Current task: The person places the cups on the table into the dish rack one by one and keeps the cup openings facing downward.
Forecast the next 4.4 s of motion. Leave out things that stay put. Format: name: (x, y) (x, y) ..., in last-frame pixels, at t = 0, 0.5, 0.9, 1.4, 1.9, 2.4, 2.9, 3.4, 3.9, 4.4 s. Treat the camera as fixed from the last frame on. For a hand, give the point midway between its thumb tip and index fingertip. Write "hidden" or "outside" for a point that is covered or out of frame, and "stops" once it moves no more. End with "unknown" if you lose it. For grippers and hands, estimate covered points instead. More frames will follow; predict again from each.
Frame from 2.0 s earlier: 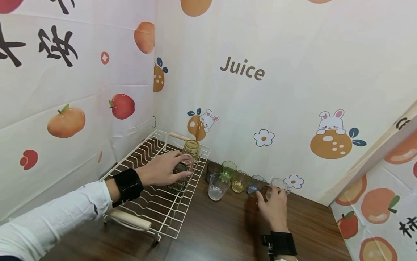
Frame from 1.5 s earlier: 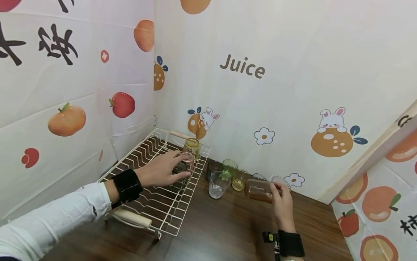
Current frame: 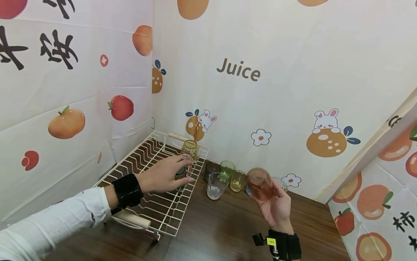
amber glass cup: (261, 184) (254, 186) (233, 191) (222, 197) (221, 197) (201, 184) (174, 172) (165, 176) (166, 187) (168, 193)
left hand: (192, 173) (208, 179) (227, 194) (229, 202) (226, 201) (208, 187) (181, 173) (170, 178) (171, 190) (174, 192)
right hand: (270, 180) (265, 182) (241, 182) (231, 187) (230, 186) (235, 183) (245, 181) (250, 179) stops

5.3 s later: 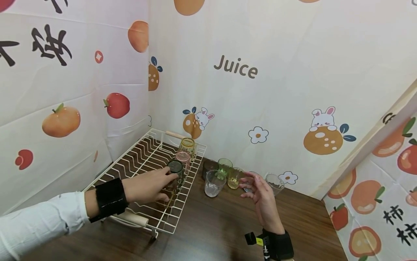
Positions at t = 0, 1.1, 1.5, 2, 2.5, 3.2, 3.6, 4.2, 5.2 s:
blue glass cup: (250, 183) (250, 183) (250, 183) (250, 183) (245, 182) (245, 182) (248, 181) (253, 179) (232, 180)
left hand: (173, 190) (173, 191) (171, 188) (175, 194) (177, 204) (177, 203) (177, 202) (179, 202) (190, 199)
right hand: (251, 176) (248, 178) (244, 181) (250, 178) (251, 180) (251, 181) (255, 181) (261, 181) (243, 185)

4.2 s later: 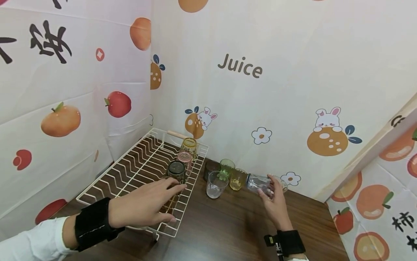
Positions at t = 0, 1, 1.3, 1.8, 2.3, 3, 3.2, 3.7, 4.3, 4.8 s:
blue glass cup: (259, 184) (239, 190) (235, 192) (225, 201) (222, 201) (212, 193) (197, 189) (163, 188) (155, 201) (157, 214)
left hand: (180, 204) (192, 202) (208, 200) (226, 201) (223, 203) (210, 194) (196, 189) (164, 185) (161, 200) (166, 213)
right hand: (264, 183) (246, 188) (242, 190) (231, 196) (229, 197) (231, 194) (238, 192) (264, 179) (271, 179) (274, 179)

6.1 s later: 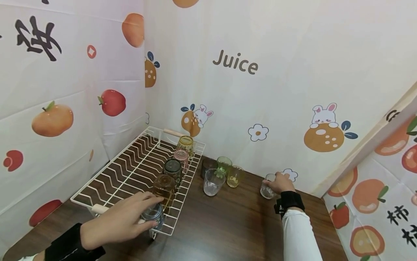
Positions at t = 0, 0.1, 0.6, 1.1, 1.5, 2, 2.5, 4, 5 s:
clear glass cup: (268, 186) (269, 187) (269, 186) (267, 184) (266, 178) (257, 172) (249, 168) (253, 173) (231, 185)
left hand: (160, 214) (161, 213) (161, 210) (162, 204) (162, 201) (164, 202) (167, 203) (214, 178) (227, 181)
right hand: (272, 180) (272, 180) (271, 180) (269, 181) (267, 178) (261, 171) (259, 168) (260, 164) (237, 172)

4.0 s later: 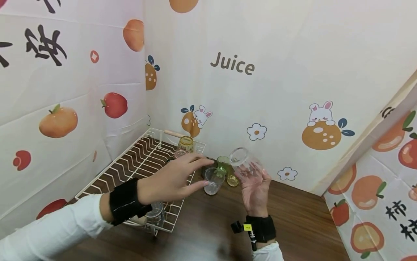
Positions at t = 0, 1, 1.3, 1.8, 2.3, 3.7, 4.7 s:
clear glass cup: (246, 166) (223, 175) (215, 171) (177, 142) (159, 132) (160, 139) (159, 140)
left hand: (211, 175) (225, 178) (217, 172) (184, 145) (165, 129) (165, 136) (164, 138)
right hand: (257, 162) (235, 169) (230, 169) (225, 170) (230, 165) (234, 172) (234, 175)

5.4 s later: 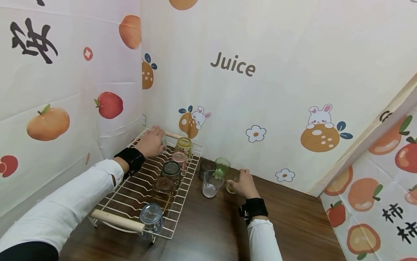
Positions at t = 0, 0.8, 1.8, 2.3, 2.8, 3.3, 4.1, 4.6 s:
yellow glass cup: (233, 184) (234, 184) (244, 173) (248, 162) (253, 161) (251, 164) (225, 186) (197, 167)
left hand: (162, 138) (169, 142) (186, 156) (194, 166) (203, 180) (219, 180) (223, 187) (196, 166)
right hand: (234, 177) (235, 177) (254, 167) (258, 161) (262, 161) (260, 163) (229, 174) (217, 169)

